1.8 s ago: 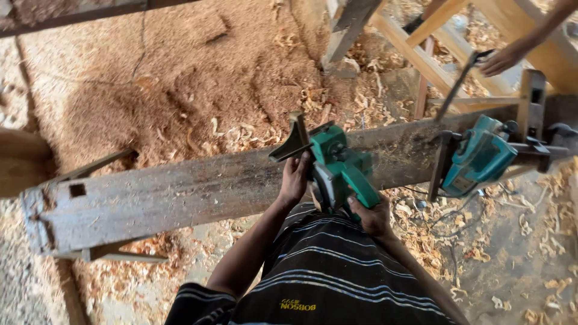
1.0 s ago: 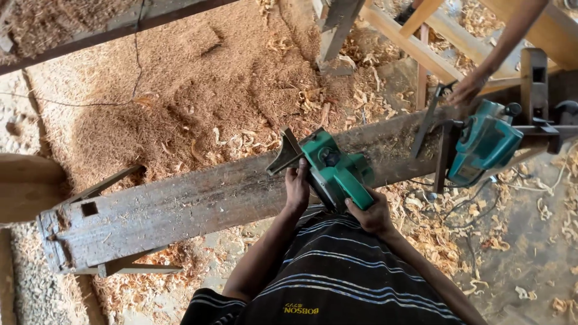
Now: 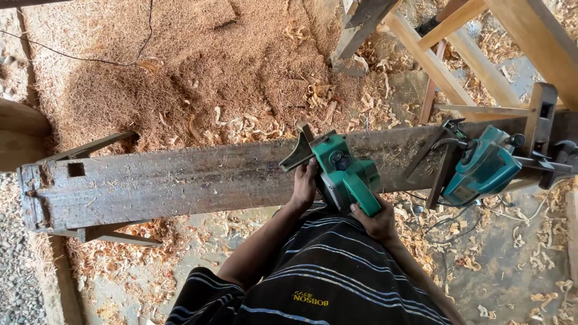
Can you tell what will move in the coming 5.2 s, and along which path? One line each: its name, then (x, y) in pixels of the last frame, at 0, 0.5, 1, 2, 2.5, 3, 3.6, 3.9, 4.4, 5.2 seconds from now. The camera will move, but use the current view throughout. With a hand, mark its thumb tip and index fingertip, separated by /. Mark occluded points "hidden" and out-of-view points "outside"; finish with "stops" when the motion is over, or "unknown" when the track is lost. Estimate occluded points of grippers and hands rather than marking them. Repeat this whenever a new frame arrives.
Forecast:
green electric planer with wooden fence: (339, 172) (337, 172) (337, 174) (321, 180) (319, 183) (315, 168) (320, 170) (321, 174) (320, 165) (317, 172)
metal combination square: (428, 148) (428, 148) (428, 148) (428, 148) (428, 148) (428, 148) (428, 148) (432, 143) (409, 120) (374, 158)
left hand: (312, 160)/(320, 159) (330, 168)/(316, 158) (337, 180)/(326, 161) (323, 181)/(305, 152) (312, 183)/(306, 160) (309, 186)/(305, 166) (312, 184)/(306, 168) (313, 182)/(307, 170) (316, 180)/(307, 163) (312, 187)/(307, 166)
right hand: (354, 207)/(358, 204) (349, 213)/(353, 203) (350, 222)/(353, 205) (337, 219)/(339, 203) (341, 218)/(340, 203) (352, 195)/(353, 187) (434, 137)/(442, 126) (431, 128)/(453, 117) (413, 102)/(424, 97) (377, 143)/(395, 137)

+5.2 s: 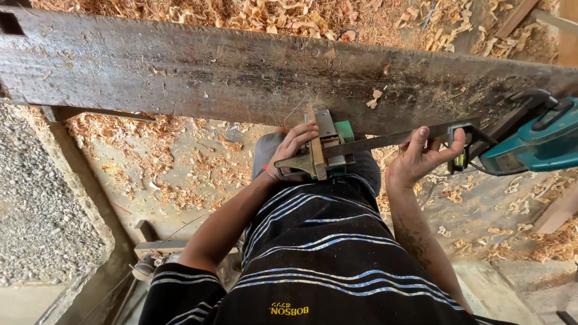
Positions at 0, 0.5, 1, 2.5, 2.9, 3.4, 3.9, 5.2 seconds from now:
green electric planer with wooden fence: (325, 147) (324, 147) (323, 147) (325, 143) (329, 141) (327, 137) (329, 133) (327, 132)
metal combination square: (411, 136) (400, 137) (401, 132) (376, 98) (376, 98) (415, 112) (488, 95) (432, 120)
left hand: (313, 167)/(315, 133) (313, 165)/(312, 129) (312, 168)/(312, 130) (319, 152)/(305, 128) (320, 154)/(312, 130) (319, 158)/(311, 135) (320, 154)/(314, 136) (320, 150)/(312, 129)
right hand: (425, 128)/(458, 127) (421, 129)/(453, 130) (415, 121)/(467, 130) (349, 145)/(352, 138) (357, 142)/(356, 140) (420, 112)/(413, 86) (455, 118)/(453, 112) (429, 124)/(428, 115)

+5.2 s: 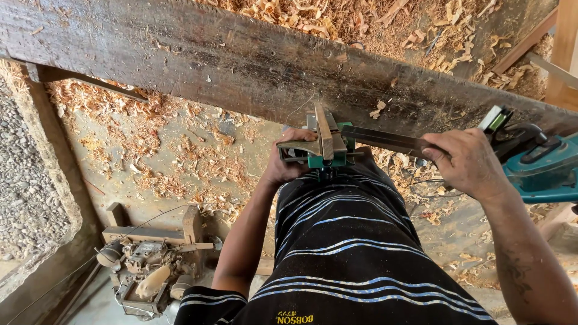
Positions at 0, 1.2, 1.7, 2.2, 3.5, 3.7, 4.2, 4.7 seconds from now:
green electric planer with wooden fence: (325, 144) (325, 145) (325, 147) (324, 139) (324, 128) (324, 130) (320, 129) (311, 126)
metal combination square: (429, 148) (426, 129) (416, 140) (417, 134) (430, 125) (432, 128) (461, 191) (484, 241)
left hand: (316, 161)/(311, 139) (312, 163)/(309, 139) (312, 160)/(309, 139) (309, 151)/(306, 125) (309, 144)/(304, 118) (308, 146)/(304, 119) (303, 145)/(299, 116) (299, 139)/(293, 106)
right hand: (424, 152)/(423, 143) (428, 127)/(425, 123) (419, 134)/(414, 130) (406, 133)/(412, 124) (415, 117)/(422, 102) (418, 121)/(426, 106) (430, 170)/(422, 150) (480, 239)/(481, 227)

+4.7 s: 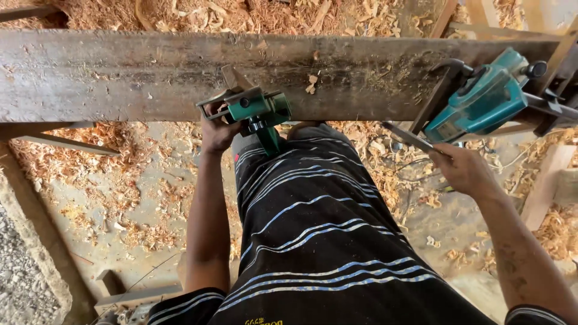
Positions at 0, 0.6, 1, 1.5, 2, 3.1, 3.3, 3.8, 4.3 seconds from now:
green electric planer with wooden fence: (252, 107) (251, 105) (252, 106) (260, 111) (264, 115) stops
metal combination square: (429, 148) (403, 110) (390, 110) (374, 103) (364, 96) (356, 85) (357, 86) (356, 86) (348, 69)
left hand: (245, 121)/(230, 93) (241, 122)/(231, 94) (244, 121)/(232, 97) (253, 121)/(243, 101) (253, 118)/(246, 105) (259, 125)/(248, 106) stops
right hand: (432, 157)/(429, 148) (398, 115)/(397, 102) (381, 115)/(379, 104) (360, 111)/(359, 101) (351, 103)/(350, 95) (345, 90)/(348, 84) (346, 91)/(349, 85) (345, 91)/(348, 85) (334, 77)/(336, 73)

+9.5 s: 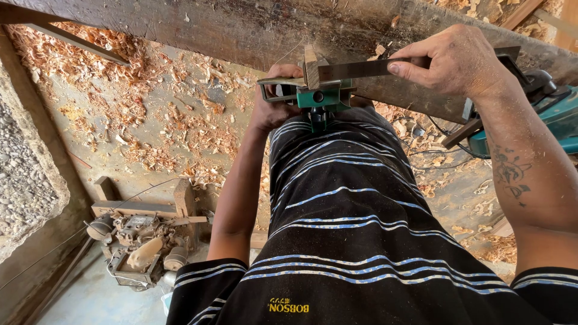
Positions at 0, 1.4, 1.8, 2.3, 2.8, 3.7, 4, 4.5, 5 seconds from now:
metal combination square: (417, 65) (418, 67) (419, 67) (419, 67) (420, 69) (419, 69) (421, 68) (422, 69) (404, 47)
right hand: (394, 71)/(399, 60) (395, 73)/(397, 61) (395, 73)/(398, 62) (394, 74)/(396, 63) (395, 76)/(396, 67) (394, 76)/(396, 65) (395, 75)/(397, 66) (396, 76)/(399, 65) (398, 51)/(408, 53)

